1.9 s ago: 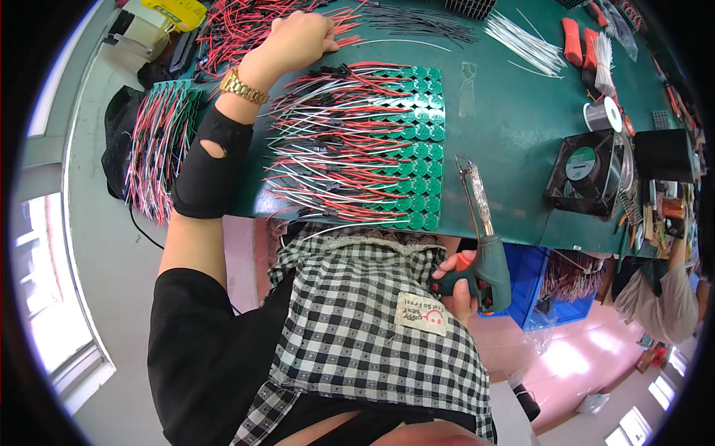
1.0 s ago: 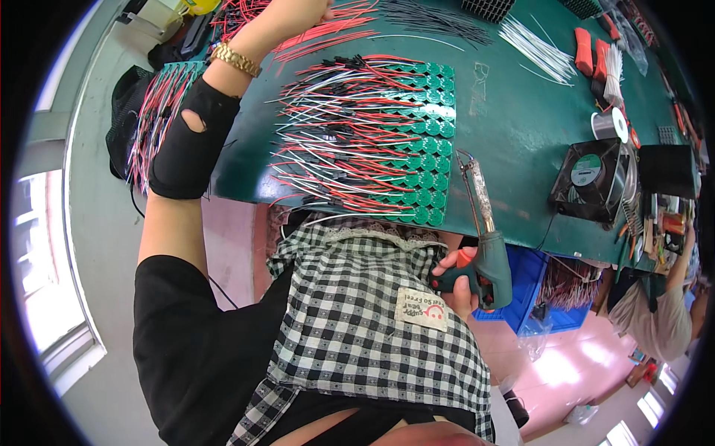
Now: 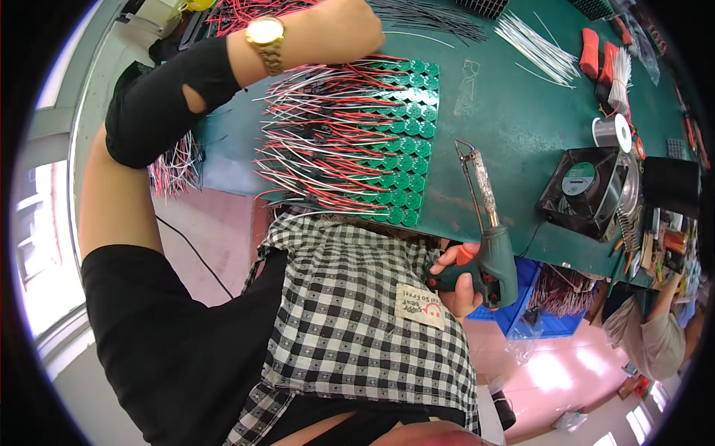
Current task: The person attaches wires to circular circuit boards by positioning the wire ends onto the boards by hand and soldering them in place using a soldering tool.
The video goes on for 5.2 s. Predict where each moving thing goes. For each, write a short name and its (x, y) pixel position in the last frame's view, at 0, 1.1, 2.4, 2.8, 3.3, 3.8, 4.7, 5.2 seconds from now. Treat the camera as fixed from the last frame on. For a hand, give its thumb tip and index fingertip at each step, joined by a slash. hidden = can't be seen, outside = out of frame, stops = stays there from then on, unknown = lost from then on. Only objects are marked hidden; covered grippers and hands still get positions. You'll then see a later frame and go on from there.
green soldering gun: (495, 242) (490, 171) (528, 175) (510, 184) (504, 194) (491, 195) (507, 195) (521, 209)
bunch of red wires: (363, 54) (385, 73) (386, 78) (386, 45) (393, 88) stops
left hand: (354, 49)/(342, 44) (396, 81)/(393, 73) (397, 84)/(395, 74) (387, 51)/(392, 46) (390, 97)/(394, 90) (393, 101)/(389, 93) (393, 99)/(387, 91) (398, 98)/(394, 89)
right hand: (466, 276)/(472, 242) (456, 224)/(459, 200) (493, 223)/(499, 187) (481, 237)/(482, 201) (472, 247)/(474, 208) (457, 250)/(461, 219) (471, 245)/(479, 209) (487, 257)/(495, 218)

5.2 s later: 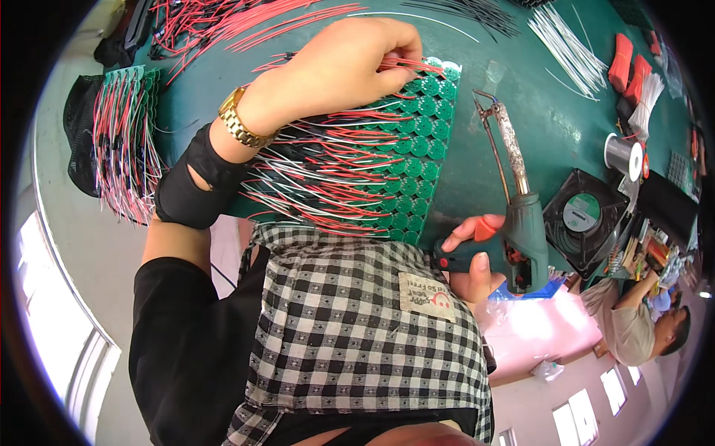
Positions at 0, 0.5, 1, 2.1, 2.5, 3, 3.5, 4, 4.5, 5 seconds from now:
green soldering gun: (523, 212) (492, 208) (485, 202) (490, 215) (485, 213) (486, 214) (478, 207) (509, 258) (490, 232) (480, 238)
bunch of red wires: (402, 64) (403, 75) (405, 73) (427, 53) (406, 80) (406, 79) (407, 80) (409, 80) (414, 48) (424, 116)
left hand: (405, 71)/(402, 61) (399, 84)/(395, 74) (401, 85)/(396, 76) (418, 56)/(425, 51) (412, 87)/(412, 81) (413, 95)/(409, 86) (412, 96)/(409, 87) (414, 95)/(411, 86) (431, 61)/(413, 64) (415, 116)/(418, 108)
right hand: (482, 257)/(494, 212) (450, 256)/(459, 226) (451, 253)/(450, 227) (445, 256)/(459, 216) (442, 255)/(460, 218) (445, 262)/(459, 223) (439, 254)/(444, 238) (461, 286)/(482, 243) (453, 273)/(463, 229) (445, 281)/(453, 236)

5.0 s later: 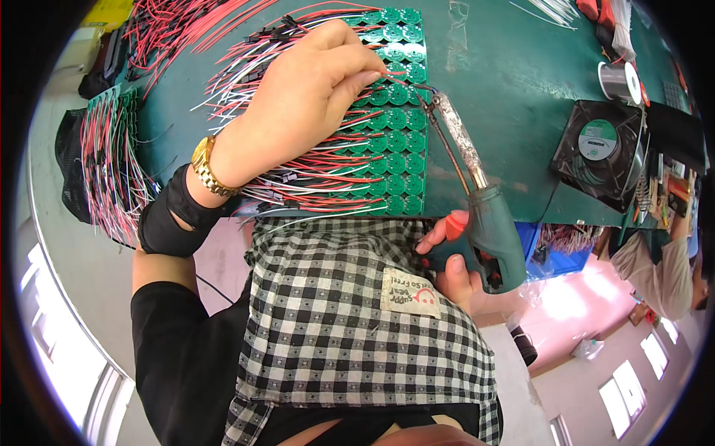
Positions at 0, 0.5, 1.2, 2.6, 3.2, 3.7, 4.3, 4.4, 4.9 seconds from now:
green soldering gun: (487, 203) (478, 202) (469, 202) (486, 224) (477, 222) (468, 215) (495, 222) (493, 223) (478, 231)
bunch of red wires: (382, 74) (355, 87) (358, 90) (361, 88) (364, 102) (364, 101) (364, 98) (364, 97) (348, 112)
left hand: (372, 75)/(373, 66) (357, 86)/(353, 83) (356, 90)/(349, 86) (379, 94)/(382, 82) (373, 108)/(364, 102) (375, 103)/(363, 99) (374, 101)/(362, 99) (377, 102)/(362, 97) (363, 116)/(353, 112)
right hand: (454, 262)/(457, 209) (444, 258)/(442, 215) (437, 256)/(436, 226) (447, 270)/(451, 234) (443, 269)/(439, 240) (436, 262)/(436, 231) (454, 269)/(468, 217) (453, 269)/(467, 218) (447, 278)/(448, 240)

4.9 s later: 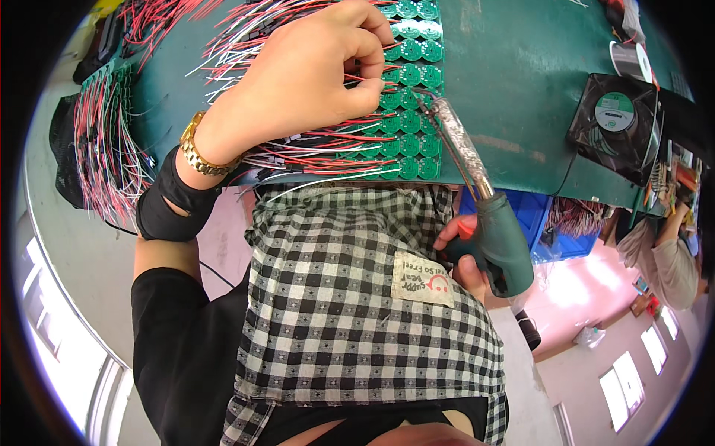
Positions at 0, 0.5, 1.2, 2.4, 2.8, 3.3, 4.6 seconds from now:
green soldering gun: (494, 210) (487, 207) (512, 210) (485, 214) (505, 218) (504, 216) (498, 229)
bunch of red wires: (357, 78) (372, 83) (374, 85) (386, 104) (378, 102) (372, 105) (369, 136)
left hand: (375, 83)/(364, 78) (382, 83)/(369, 78) (384, 82)/(377, 78) (390, 100)/(386, 96) (384, 98)/(381, 97) (376, 104)/(372, 103) (368, 140)/(369, 136)
right hand: (462, 260)/(462, 220) (452, 258)/(450, 229) (469, 263)/(484, 207) (454, 263)/(449, 228) (468, 267)/(476, 217) (469, 258)/(480, 215) (465, 277)/(462, 230)

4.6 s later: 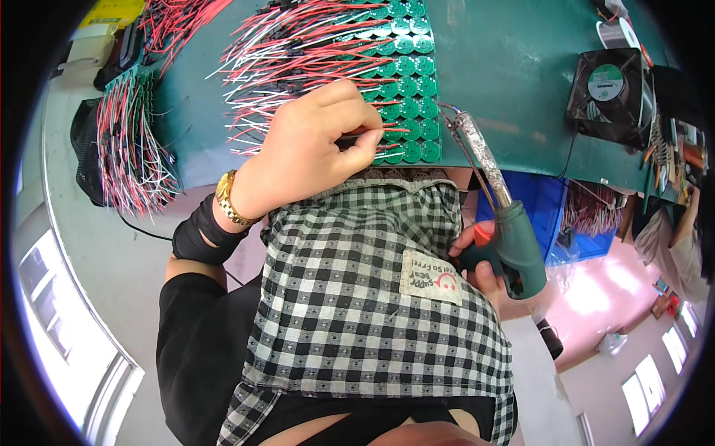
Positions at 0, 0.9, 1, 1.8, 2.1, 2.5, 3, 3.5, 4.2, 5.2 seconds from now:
green soldering gun: (511, 219) (493, 223) (507, 226) (499, 228) (492, 227) (493, 227) (516, 233) (525, 195) (514, 183) (516, 195)
bunch of red wires: (374, 130) (375, 128) (375, 129) (377, 143) (379, 138) (381, 141) (383, 143) hidden hidden hidden
left hand: (374, 134)/(375, 130) (369, 128)/(369, 124) (369, 128)/(369, 124) (377, 144)/(377, 139) (374, 139)/(374, 133) (376, 140)/(376, 134) (377, 141)/(377, 135) (346, 98)/(344, 96) outside outside
right hand: (479, 268)/(475, 224) (471, 272)/(464, 233) (476, 276)/(474, 229) (481, 278)/(469, 239) (476, 274)/(462, 244) (476, 278)/(470, 242) (483, 273)/(487, 232) (492, 241)/(501, 195) (482, 228)/(490, 189) (481, 240)/(490, 200)

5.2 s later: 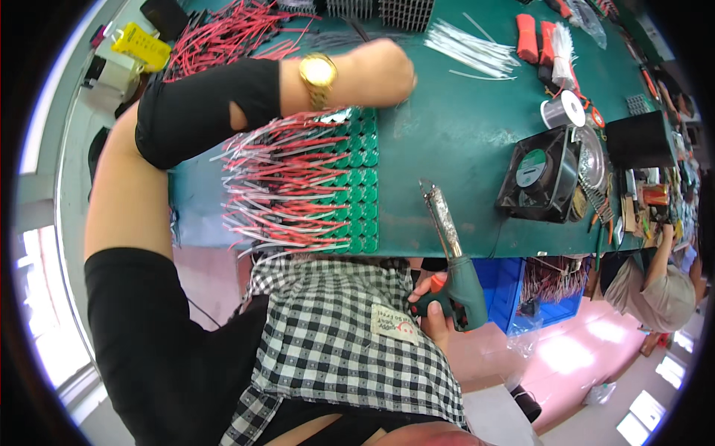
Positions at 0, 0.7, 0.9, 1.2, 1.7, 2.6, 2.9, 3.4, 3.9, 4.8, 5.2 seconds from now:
green soldering gun: (460, 269) (467, 200) (455, 199) (446, 200) (440, 203) (460, 213) (462, 222) (446, 218) (446, 218) (475, 209) (467, 203)
bunch of black wires: (362, 33) (351, 129) (354, 129) (351, 130) (354, 130) (352, 129) (353, 132) (351, 141) (355, 141) (355, 140) (352, 133)
left hand: (389, 87)/(388, 80) (350, 132)/(354, 124) (353, 136)/(353, 127) (352, 140)/(350, 131) (353, 141)/(352, 132) (351, 139)/(350, 130) (353, 142)/(351, 134) (354, 147)/(351, 140) (355, 148)/(353, 140) (354, 147)/(351, 140) (356, 142)/(354, 130)
right hand: (431, 304)/(440, 275) (446, 252)/(444, 219) (435, 250)/(435, 220) (427, 253)/(428, 228) (420, 256)/(419, 239) (436, 265)/(440, 232) (437, 274)/(441, 241) (425, 271)/(427, 245) (424, 272)/(426, 249) (454, 261)/(454, 227) (449, 253)/(446, 224)

